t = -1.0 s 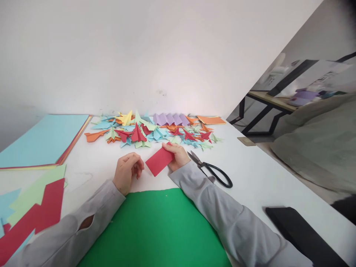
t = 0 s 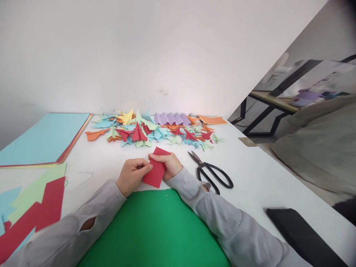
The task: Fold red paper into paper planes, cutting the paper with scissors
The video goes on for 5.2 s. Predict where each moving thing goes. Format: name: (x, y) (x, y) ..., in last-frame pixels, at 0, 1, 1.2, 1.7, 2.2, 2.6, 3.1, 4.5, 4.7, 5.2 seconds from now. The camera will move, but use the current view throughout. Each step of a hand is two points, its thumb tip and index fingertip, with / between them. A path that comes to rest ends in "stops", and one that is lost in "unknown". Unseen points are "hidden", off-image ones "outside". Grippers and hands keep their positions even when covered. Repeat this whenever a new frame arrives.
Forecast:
small red paper rectangle: (156, 168) (152, 177) (153, 177) (152, 177) (152, 178) (156, 171) (157, 165) (155, 158) (148, 157) (139, 164)
left hand: (154, 165)/(150, 173) (151, 160)/(153, 165) (153, 161)/(155, 166) (153, 161)/(154, 169) (155, 164)/(152, 175) (155, 163)/(146, 176) (154, 160)/(135, 172) (145, 155)/(138, 165) (138, 149)/(137, 153) (145, 155)/(138, 153)
right hand: (149, 155)/(153, 155) (147, 156)/(150, 157) (147, 155)/(149, 157) (145, 157)/(150, 159) (149, 153)/(154, 160) (155, 146)/(160, 154) (158, 143)/(163, 151) (161, 140)/(165, 147) (154, 148)/(160, 153) (143, 160)/(146, 167)

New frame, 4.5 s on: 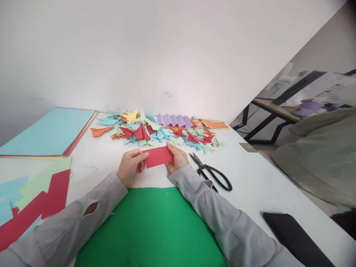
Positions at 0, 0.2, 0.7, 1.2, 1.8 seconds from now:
small red paper rectangle: (158, 156) (152, 155) (143, 161) (144, 168) (138, 164)
left hand: (149, 153)/(142, 162) (142, 147)/(141, 150) (149, 153)/(142, 151) (152, 156)/(146, 156) (141, 144)/(139, 149)
right hand: (164, 140)/(168, 147) (157, 147)/(163, 152) (146, 158)/(149, 164) (145, 162)/(155, 174) (142, 165)/(156, 176)

